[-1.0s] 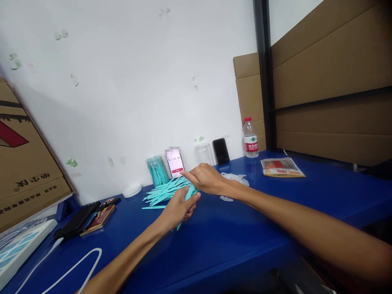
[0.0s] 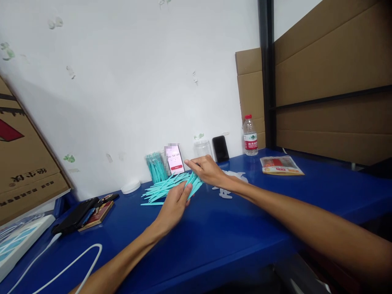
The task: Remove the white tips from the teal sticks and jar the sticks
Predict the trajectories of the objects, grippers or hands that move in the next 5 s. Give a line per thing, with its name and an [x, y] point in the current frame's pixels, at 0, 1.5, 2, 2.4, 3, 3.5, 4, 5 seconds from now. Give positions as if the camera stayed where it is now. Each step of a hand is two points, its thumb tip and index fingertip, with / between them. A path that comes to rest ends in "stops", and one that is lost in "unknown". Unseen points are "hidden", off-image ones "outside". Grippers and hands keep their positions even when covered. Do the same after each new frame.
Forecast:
bunch of teal sticks: [190, 185] [179, 179] [169, 183] [171, 184] [171, 184] [171, 184] [171, 184] hidden
left hand: [194, 184]/[189, 196] [177, 180]/[174, 192] [165, 183]/[160, 187] [159, 207]/[152, 209] [158, 213]/[156, 203] [164, 206]/[161, 207] [147, 212]/[142, 201] [178, 170]/[179, 173]
right hand: [186, 162]/[200, 173] [217, 168]/[226, 171] [219, 168]/[225, 170] [218, 165]/[223, 167] [217, 161]/[229, 166] [215, 157]/[229, 164] [215, 157]/[228, 164] [210, 161]/[222, 168]

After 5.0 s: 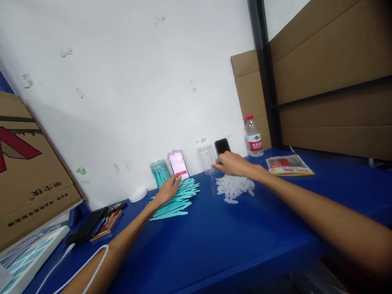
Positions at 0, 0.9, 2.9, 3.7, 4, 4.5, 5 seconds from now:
clear jar full of teal sticks: [160, 173] [162, 175] hidden [144, 182] stops
bunch of teal sticks: [183, 189] [183, 189] [183, 189] [183, 189] [183, 189] [177, 191] [169, 195]
left hand: [181, 176]/[182, 179] [168, 170]/[152, 171] unknown
right hand: [212, 166]/[225, 172] [211, 164]/[224, 170] [210, 161]/[224, 168] [206, 164]/[220, 173] [200, 173]/[215, 178] [203, 161]/[213, 152] [195, 156]/[207, 148]

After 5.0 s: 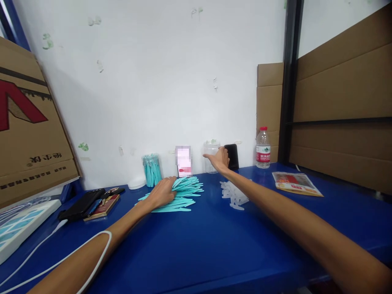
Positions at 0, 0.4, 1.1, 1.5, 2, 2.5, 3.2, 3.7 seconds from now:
clear plastic jar: [211, 157] [213, 154] [204, 172] [201, 178] [203, 169] stops
bunch of teal sticks: [181, 187] [173, 180] [151, 136] [160, 127] [186, 133] [184, 137] [197, 152] [203, 166]
left hand: [172, 191]/[176, 186] [174, 182]/[173, 181] [161, 131]/[156, 133] [168, 121]/[163, 121] [196, 126]/[191, 133] [192, 122]/[188, 131] [201, 141]/[200, 140] [201, 133]/[198, 142]
right hand: [205, 155]/[218, 149] [208, 151]/[220, 146] [194, 171]/[198, 158] [188, 176]/[194, 164] [191, 163]/[198, 155] [192, 166]/[198, 155] [196, 161]/[203, 152] [198, 161]/[205, 157]

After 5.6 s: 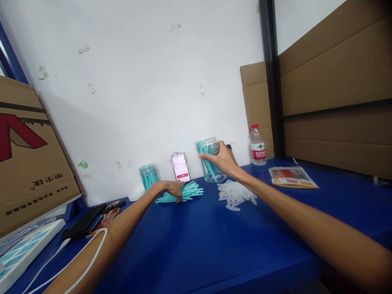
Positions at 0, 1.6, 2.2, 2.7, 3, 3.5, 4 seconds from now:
clear plastic jar: [211, 160] [211, 162] [210, 164] [202, 175] [197, 184] stops
bunch of teal sticks: [209, 162] [209, 163] [208, 165] [200, 178] [197, 189] [194, 185] [190, 189]
bunch of teal sticks: [183, 192] [182, 191] [173, 177] [162, 161] [153, 149] [154, 140] [163, 146]
left hand: [179, 202]/[186, 189] [189, 196]/[186, 187] [180, 179]/[177, 174] unknown
right hand: [202, 156]/[213, 148] [202, 158]/[214, 151] [202, 160]/[212, 152] [193, 174]/[198, 164] [188, 181]/[192, 172] [188, 181]/[192, 169] [184, 185]/[188, 169]

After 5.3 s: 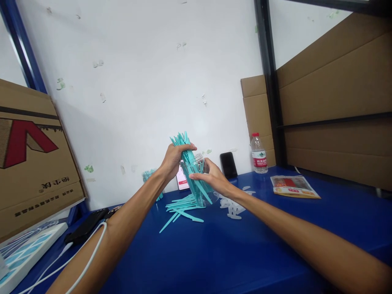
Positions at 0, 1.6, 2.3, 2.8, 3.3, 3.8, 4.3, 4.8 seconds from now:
clear plastic jar: [198, 182] [209, 170] [206, 172] [208, 172] [209, 172] [203, 164] [202, 174] [204, 177]
bunch of teal sticks: [187, 160] [208, 168] [206, 171] [207, 172] [208, 171] [202, 162] [202, 172] [203, 176]
bunch of teal sticks: [182, 207] [182, 207] [182, 207] [184, 205] [187, 204] [190, 204] [168, 175] [176, 191]
left hand: [197, 147]/[195, 146] [158, 181]/[155, 176] [146, 187]/[145, 182] [177, 221]/[184, 194] unknown
right hand: [193, 175]/[197, 166] [204, 167]/[213, 158] [203, 170]/[214, 162] [203, 171]/[214, 161] [205, 172]/[213, 165] [201, 169]/[209, 158] [198, 173]/[206, 163] [200, 176]/[206, 165]

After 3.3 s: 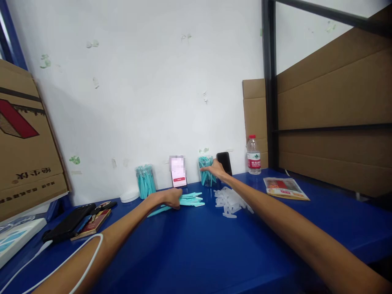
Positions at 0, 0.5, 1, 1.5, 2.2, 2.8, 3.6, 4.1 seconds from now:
clear plastic jar: [207, 171] [205, 162] [203, 172] [205, 176] [187, 195] [187, 195] [185, 192] [182, 196]
bunch of teal sticks: [206, 170] [204, 160] [203, 170] [203, 174] [186, 194] [186, 194] [184, 190] [181, 191]
bunch of teal sticks: [184, 203] [187, 203] [167, 172] [173, 188] [166, 170] [184, 151] [200, 141] [190, 140]
right hand: [202, 170]/[210, 164] [199, 168]/[208, 157] [196, 171]/[205, 161] [198, 175]/[205, 164] [190, 176]/[200, 154] [169, 150]/[171, 156] [188, 138]/[197, 144] [172, 140]/[183, 152]

